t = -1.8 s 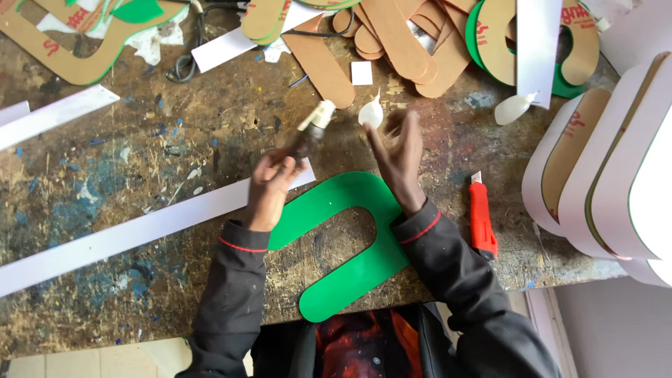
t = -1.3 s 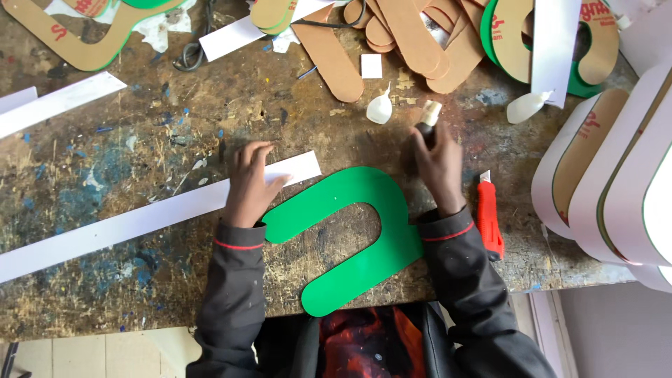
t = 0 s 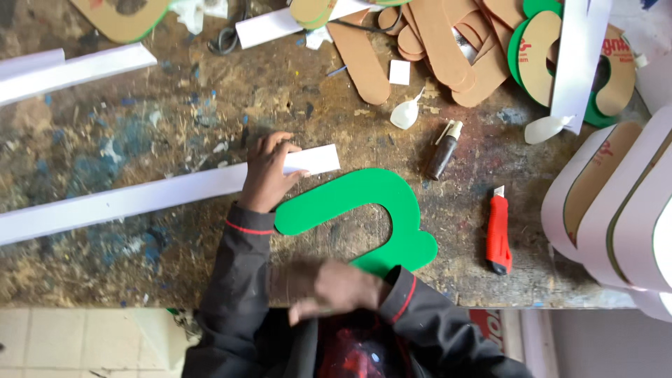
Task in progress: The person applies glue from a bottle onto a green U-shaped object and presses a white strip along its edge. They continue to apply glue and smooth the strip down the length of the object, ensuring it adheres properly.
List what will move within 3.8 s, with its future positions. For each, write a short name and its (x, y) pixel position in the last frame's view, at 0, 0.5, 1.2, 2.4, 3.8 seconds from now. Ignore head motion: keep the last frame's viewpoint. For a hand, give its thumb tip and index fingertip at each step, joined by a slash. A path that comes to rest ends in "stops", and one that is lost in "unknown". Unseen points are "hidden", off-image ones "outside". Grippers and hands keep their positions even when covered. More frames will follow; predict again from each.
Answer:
green U-shaped letter: (365, 187) (363, 188) (392, 182) (400, 182) (382, 187)
long white strip: (166, 192) (181, 194) (197, 227) (222, 205) (218, 209)
left hand: (305, 175)/(297, 152) (312, 172)/(300, 163) (321, 166)/(321, 161) (348, 180)/(348, 175) (343, 179)/(348, 174)
right hand: (286, 326)/(279, 288) (346, 242)/(349, 207) (421, 209)/(421, 187) (409, 194)/(412, 183) (409, 195)/(411, 183)

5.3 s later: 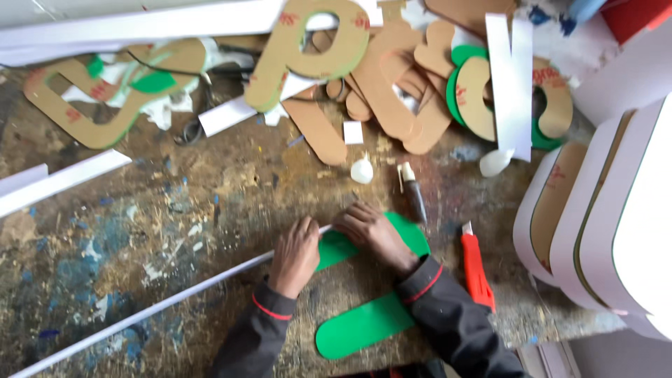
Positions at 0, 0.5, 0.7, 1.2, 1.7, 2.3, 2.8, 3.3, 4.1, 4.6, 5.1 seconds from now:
long white strip: (173, 300) (168, 305) (167, 306) (164, 306) (164, 307) (168, 303) (205, 271) (227, 251) (229, 251) (224, 264) (230, 250)
left hand: (318, 239)/(315, 234) (315, 242)/(314, 237) (306, 244)/(305, 240) (306, 245)/(302, 243) (307, 246)/(302, 243) (305, 248)/(301, 245) (299, 249)/(300, 241) (301, 245)/(302, 241) stops
right hand: (337, 226)/(341, 227) (338, 229)/(337, 230) (337, 229)/(336, 227) (335, 229)/(334, 228) (336, 228)/(336, 228) (336, 229)/(336, 228) (341, 229)/(337, 220) (338, 217)/(335, 221) (340, 219)/(337, 222) (345, 222)/(351, 214) (341, 214)/(341, 221)

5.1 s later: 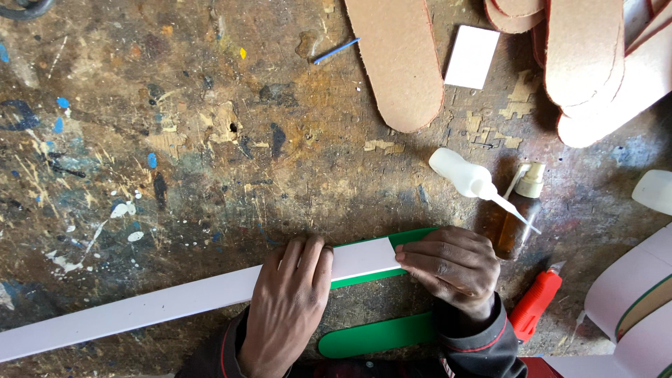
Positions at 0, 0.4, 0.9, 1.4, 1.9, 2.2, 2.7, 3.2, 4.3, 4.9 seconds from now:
long white strip: (197, 297) (198, 296) (191, 297) (162, 315) (98, 347) (89, 349) (86, 365) (98, 341) (201, 309) (203, 302)
white glue bottle with thin nozzle: (465, 175) (465, 175) (465, 175) (458, 178) (451, 299) (453, 315) (460, 237) (455, 234) (465, 224) (466, 221)
left hand: (321, 262)/(324, 255) (321, 262)/(324, 253) (319, 261)/(320, 251) (313, 255)/(320, 252) (319, 251)/(319, 252) (316, 244)/(316, 245) (322, 250)/(316, 252) (322, 240)/(316, 239) (328, 264)/(329, 268) (325, 260)/(327, 258)
right hand: (405, 263)/(399, 259) (405, 262)/(398, 257) (409, 291)/(412, 252) (448, 196)/(477, 167) (456, 307)/(456, 284) (442, 314)/(460, 299) (439, 238)/(485, 219) (434, 264)/(470, 235) (452, 229)/(466, 207) (456, 231)/(463, 202)

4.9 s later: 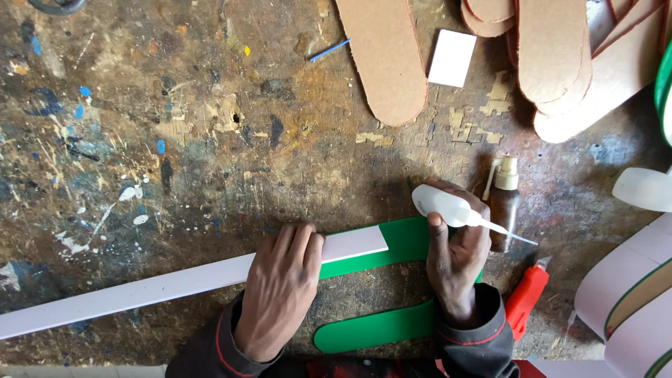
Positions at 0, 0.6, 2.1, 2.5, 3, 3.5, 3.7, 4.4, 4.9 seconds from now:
long white strip: (191, 281) (195, 278) (122, 304) (103, 314) (104, 312) (106, 315) (106, 312) (106, 314) (104, 318)
white glue bottle with thin nozzle: (445, 207) (446, 203) (429, 335) (380, 323) (376, 310) (379, 309) (383, 308) (408, 298) (422, 300)
left hand: (312, 247)/(314, 245) (312, 247)/(315, 247) (297, 238)/(307, 237) (294, 242)/(307, 237) (291, 245)/(307, 237) (294, 245)/(308, 238) stops
right hand: (435, 216)/(443, 191) (437, 212)/(442, 190) (403, 327)/(428, 311) (360, 322)/(383, 306) (359, 309)/(381, 293) (360, 308)/(383, 293) (363, 307)/(386, 289) (390, 298)/(414, 281) (404, 297)/(430, 283)

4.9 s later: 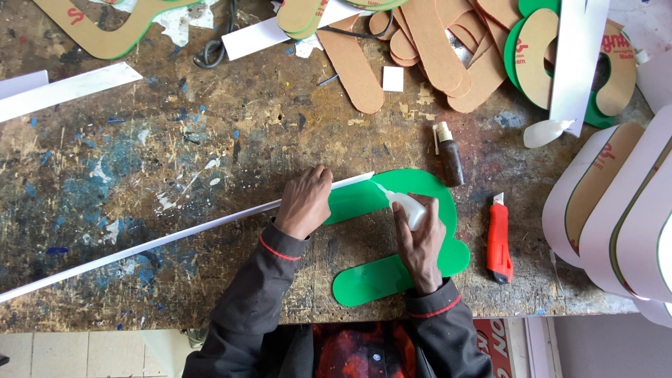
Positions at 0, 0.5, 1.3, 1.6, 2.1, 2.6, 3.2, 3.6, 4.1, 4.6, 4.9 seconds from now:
white glue bottle with thin nozzle: (408, 209) (402, 210) (372, 215) (394, 214) (417, 129) (404, 122) stops
brown spray bottle: (449, 156) (449, 156) (449, 156) (449, 156) (449, 158) (448, 159) (440, 200) (422, 214) (397, 220) (390, 217) (389, 217)
right hand: (394, 206)/(411, 197) (389, 208)/(405, 198) (358, 215)/(373, 200) (381, 215)/(393, 202) (404, 138)/(425, 111) (432, 155)/(454, 153) (417, 178)/(424, 190) (397, 208)/(409, 219) (397, 204)/(389, 217) (396, 191)/(389, 199) (396, 188)/(388, 197)

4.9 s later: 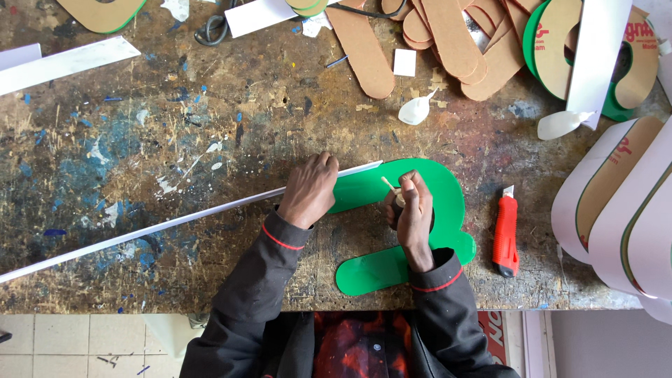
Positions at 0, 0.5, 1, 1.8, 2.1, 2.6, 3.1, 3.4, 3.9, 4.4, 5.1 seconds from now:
long white strip: (190, 217) (188, 217) (186, 216) (202, 213) (209, 204) (239, 178) (260, 173) (262, 173) (262, 173) (262, 175) (251, 182)
brown spray bottle: (396, 208) (393, 191) (374, 195) (472, 145) stops
left hand: (320, 182)/(330, 176) (322, 187)/(331, 175) (322, 184)/(330, 172) (321, 189)/(331, 174) (320, 185)/(332, 172) (329, 173)/(332, 176) (335, 178)/(333, 177) (331, 177)/(333, 177) (331, 175)/(333, 177) (332, 177)/(333, 177) (326, 176)/(331, 177)
right hand: (406, 179)/(397, 188) (362, 204)/(381, 137) (344, 207)/(347, 147) (393, 157)/(395, 142) (379, 159)/(386, 161) (378, 148)/(377, 147) (376, 146)/(377, 146) (376, 145)/(376, 146) (377, 146)/(376, 146) (376, 147)/(378, 146) (379, 152)/(379, 152)

